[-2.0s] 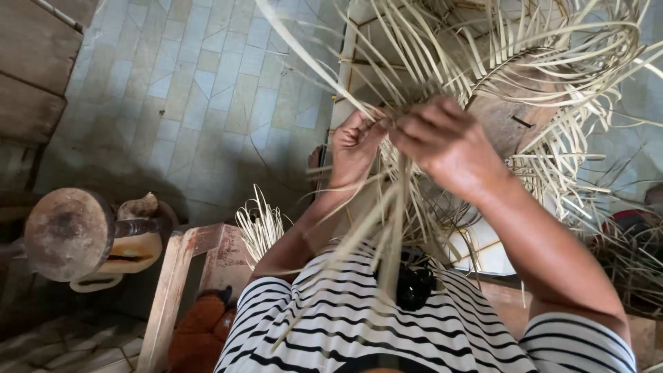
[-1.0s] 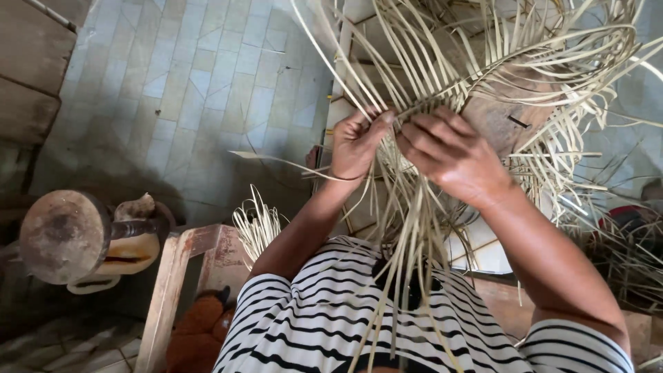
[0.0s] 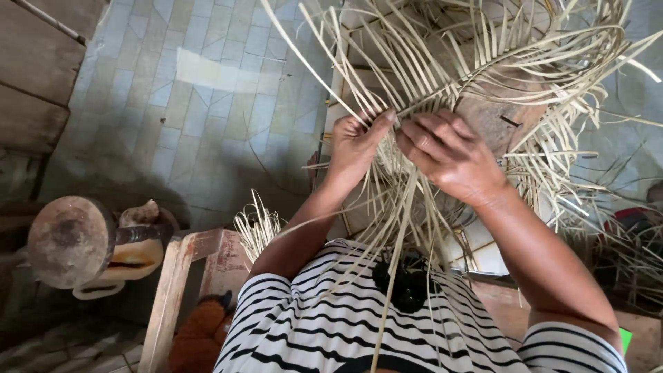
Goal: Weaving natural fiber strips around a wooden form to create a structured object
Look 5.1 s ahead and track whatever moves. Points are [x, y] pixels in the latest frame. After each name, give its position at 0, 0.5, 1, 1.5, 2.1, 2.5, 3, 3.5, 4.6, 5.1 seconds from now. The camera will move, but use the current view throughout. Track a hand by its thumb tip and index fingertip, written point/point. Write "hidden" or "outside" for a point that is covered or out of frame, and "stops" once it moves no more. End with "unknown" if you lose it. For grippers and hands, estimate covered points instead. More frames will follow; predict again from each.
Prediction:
left hand: [398, 116]/[400, 109] [388, 124]/[393, 117] [401, 111]/[402, 115] [407, 111]/[404, 105] [407, 108]/[412, 99] [414, 108]/[418, 103] [408, 113]/[409, 100] [408, 112]/[412, 109] [397, 119]/[408, 115] [418, 105]/[416, 114]
right hand: [404, 140]/[404, 140] [377, 77]/[376, 76] [421, 139]/[408, 131] [395, 85]/[391, 85] [415, 136]/[414, 139] [412, 129]/[412, 132] [399, 77]/[405, 69] [421, 129]/[414, 126] [424, 116]/[421, 96] [421, 121]/[424, 118]

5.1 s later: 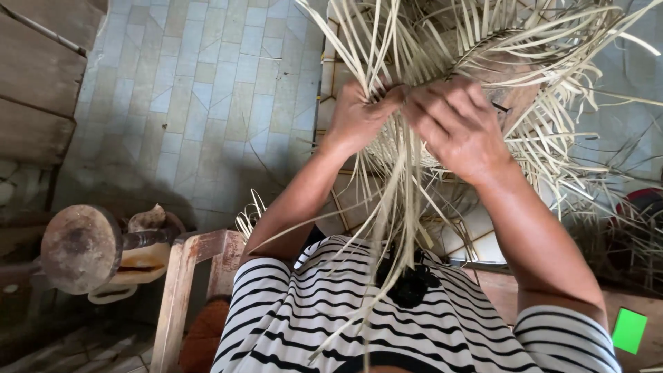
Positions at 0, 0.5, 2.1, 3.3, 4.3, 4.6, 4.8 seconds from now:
left hand: [402, 94]/[402, 104] [408, 89]/[406, 86] [418, 85]/[417, 88] [427, 80]/[420, 88] [432, 71]/[428, 80] [435, 74]/[424, 79] [434, 79]/[409, 93]
right hand: [405, 110]/[408, 107] [385, 48]/[395, 53] [436, 118]/[427, 111] [439, 113]/[430, 117] [455, 100]/[449, 109] [440, 117]/[438, 117] [439, 67]/[442, 60]

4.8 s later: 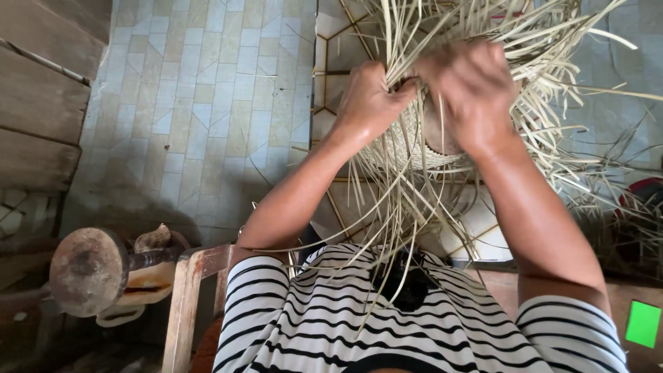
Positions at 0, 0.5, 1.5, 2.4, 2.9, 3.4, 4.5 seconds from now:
wooden form with partly woven fiber basket: [450, 99] [447, 95] [446, 101] [448, 117] [446, 117] [444, 118] [434, 110]
single pale fiber strip: hidden [453, 183] [446, 173] [486, 238] [531, 246] hidden hidden
left hand: [416, 85]/[393, 100] [414, 85]/[415, 78] [419, 75]/[417, 85] [426, 80]/[419, 86] unknown
right hand: [418, 74]/[420, 67] [454, 31]/[453, 47] [448, 87]/[443, 89] [520, 288]/[507, 281] [580, 337]/[567, 321] [611, 372]/outside [378, 171]/[374, 143]

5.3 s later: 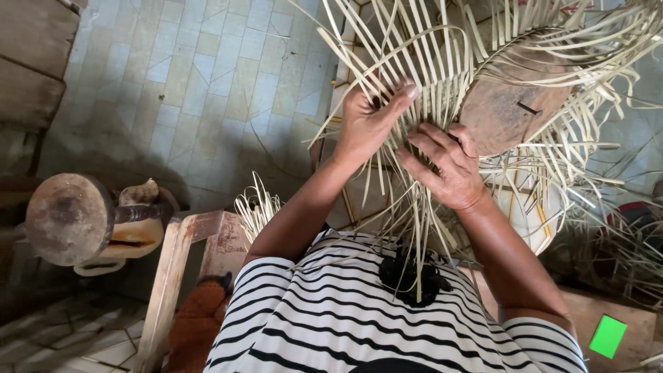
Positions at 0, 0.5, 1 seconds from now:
left hand: [395, 111]/[389, 107] [394, 73]/[397, 64] [382, 119]/[379, 112]
right hand: [409, 147]/[403, 149] [392, 169]/[394, 172] [394, 183]/[392, 178]

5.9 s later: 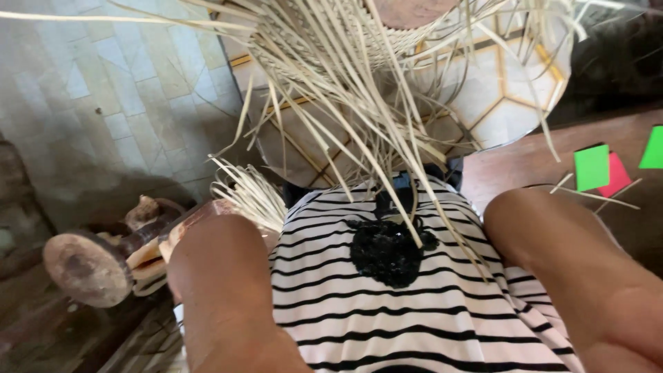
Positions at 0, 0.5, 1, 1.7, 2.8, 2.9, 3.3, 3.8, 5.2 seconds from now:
bundle of pale fiber strips: [259, 202] [259, 202] [259, 202] [259, 202] [233, 171] [233, 174] [241, 186] [250, 183] [226, 168]

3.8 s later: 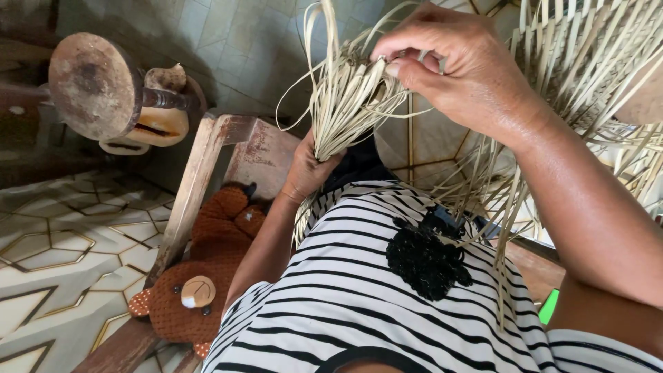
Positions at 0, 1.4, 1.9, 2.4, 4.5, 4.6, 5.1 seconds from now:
bundle of pale fiber strips: [329, 135] [309, 107] [279, 134] [291, 158] [289, 122] [293, 121] [291, 112]
left hand: [343, 151]/[339, 130] [341, 136]/[344, 116] [314, 158]/[296, 139] [317, 181]/[301, 180] [313, 146]/[303, 149] [314, 146]/[304, 148] [290, 138]/[280, 119]

